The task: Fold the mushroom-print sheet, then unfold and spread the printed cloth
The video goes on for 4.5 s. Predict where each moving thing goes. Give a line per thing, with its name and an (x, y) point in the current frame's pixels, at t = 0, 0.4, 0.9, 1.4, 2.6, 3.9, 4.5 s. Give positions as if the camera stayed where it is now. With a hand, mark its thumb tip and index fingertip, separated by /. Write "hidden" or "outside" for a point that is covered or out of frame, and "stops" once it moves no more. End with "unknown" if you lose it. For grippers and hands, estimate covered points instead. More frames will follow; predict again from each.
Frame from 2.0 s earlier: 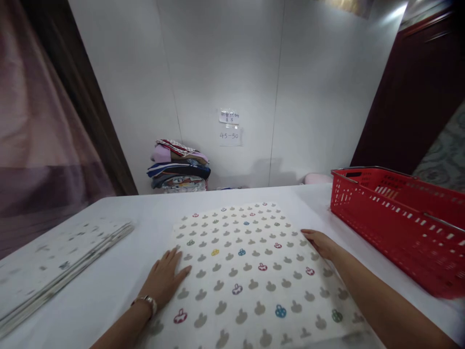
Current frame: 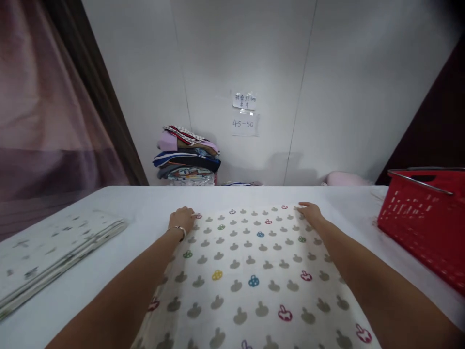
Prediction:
mushroom-print sheet: (251, 271) (254, 271) (261, 273) (261, 273) (273, 278) stops
left hand: (196, 214)/(195, 216) (198, 215)/(197, 209) (217, 233)/(209, 222) (188, 306)/(186, 271) outside outside outside
right hand: (298, 209)/(300, 204) (296, 212)/(294, 204) (261, 229)/(260, 221) (305, 276)/(299, 256) outside outside outside

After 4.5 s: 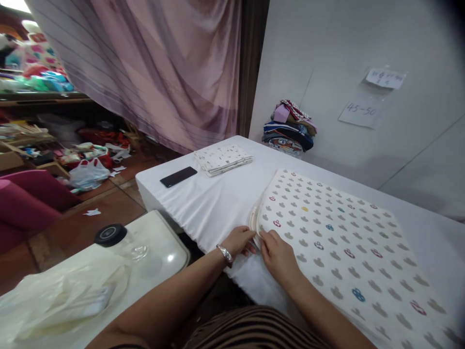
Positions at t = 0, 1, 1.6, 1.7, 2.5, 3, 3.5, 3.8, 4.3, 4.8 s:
left hand: (257, 233)/(256, 236) (254, 238)/(256, 240) (254, 234)/(253, 238) (254, 232)/(254, 238) (253, 231)/(252, 240) (258, 214)/(254, 215) (258, 199)/(258, 203) (263, 201)/(259, 202) (265, 201)/(260, 200) (263, 201)/(259, 197)
right hand: (263, 242)/(258, 239) (259, 242)/(255, 244) (259, 245)/(255, 242) (261, 243)/(256, 241) (260, 244)/(254, 238) (255, 248)/(251, 237) (257, 251)/(248, 234) (258, 253)/(247, 240) stops

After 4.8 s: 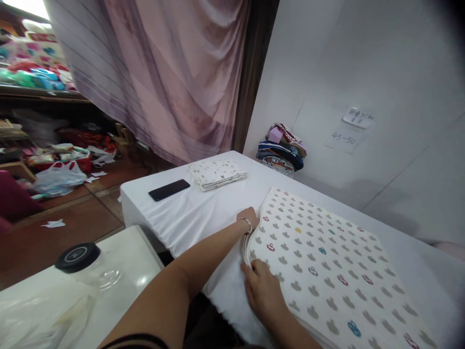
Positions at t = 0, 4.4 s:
mushroom-print sheet: (323, 261) (365, 280)
left hand: (257, 221)/(253, 215) (384, 243)/(379, 242)
right hand: (252, 280)/(242, 267) outside

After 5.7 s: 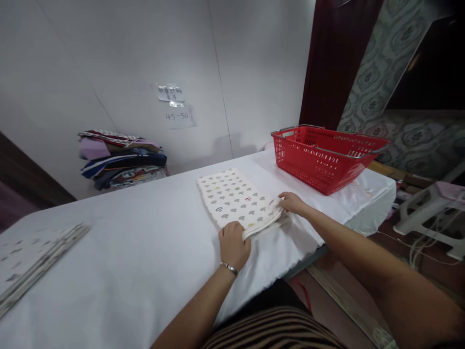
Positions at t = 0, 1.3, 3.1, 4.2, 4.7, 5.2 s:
mushroom-print sheet: (236, 201) (238, 202) (254, 207) (206, 222) (197, 227) (199, 226)
left hand: (244, 237)/(245, 232) (235, 242)/(239, 228) (249, 225)/(251, 217) (125, 264)/(119, 273) unknown
right hand: (281, 204)/(277, 199) (275, 193)/(272, 187) (295, 198)/(300, 191) (240, 185)/(244, 178) (246, 203)/(255, 195) (257, 205)/(261, 198)

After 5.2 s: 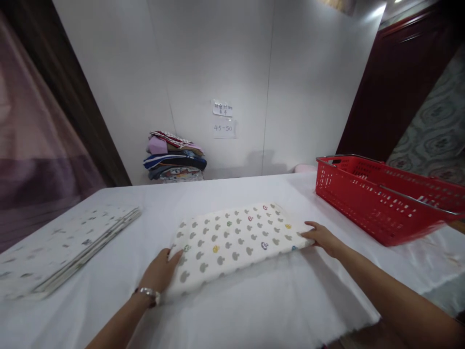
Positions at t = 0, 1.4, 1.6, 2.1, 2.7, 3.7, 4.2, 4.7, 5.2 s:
mushroom-print sheet: (236, 239) (245, 247) (244, 248) (239, 255) (236, 256) (236, 255) (236, 260) (237, 259) (241, 256)
left hand: (181, 250)/(174, 256) (199, 238)/(194, 230) (182, 238)/(179, 240) (184, 243)/(184, 240) (178, 236)/(179, 231) (189, 246)/(184, 254) (173, 293)/(170, 276) (165, 319)/(162, 297) (165, 312)/(165, 300)
right hand: (300, 234)/(302, 226) (274, 220)/(273, 212) (257, 217)/(255, 211) (194, 231)/(184, 224) (192, 229)/(186, 228) (183, 231)/(179, 230) (183, 237)/(179, 235) (184, 232)/(181, 229) (185, 232)/(182, 230)

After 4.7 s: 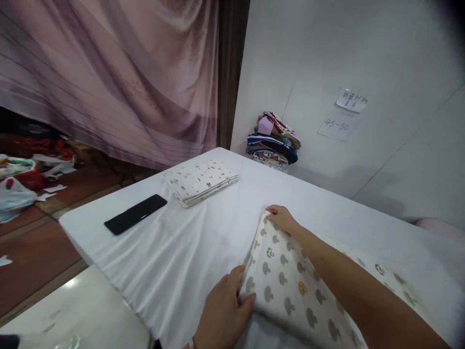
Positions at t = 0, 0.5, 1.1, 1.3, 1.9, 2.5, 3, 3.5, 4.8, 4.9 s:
mushroom-print sheet: (316, 291) (320, 291) (329, 290) (333, 291) (326, 283) stops
left hand: (248, 297)/(247, 271) (249, 289)/(248, 274) (248, 289)/(248, 275) (249, 290)/(249, 281) (253, 273)/(248, 257) (286, 243)/(280, 225) (286, 242)/(280, 224) (286, 241)/(280, 223) (306, 225)/(300, 225) (307, 229)/(301, 226)
right hand: (268, 217)/(265, 211) (268, 218)/(265, 213) (267, 220)/(267, 210) (259, 230)/(260, 215) (281, 255)/(280, 232) (356, 268)/(355, 249) (374, 271)/(370, 253) (387, 278)/(382, 262) (359, 248)/(354, 242) (359, 249)/(354, 245)

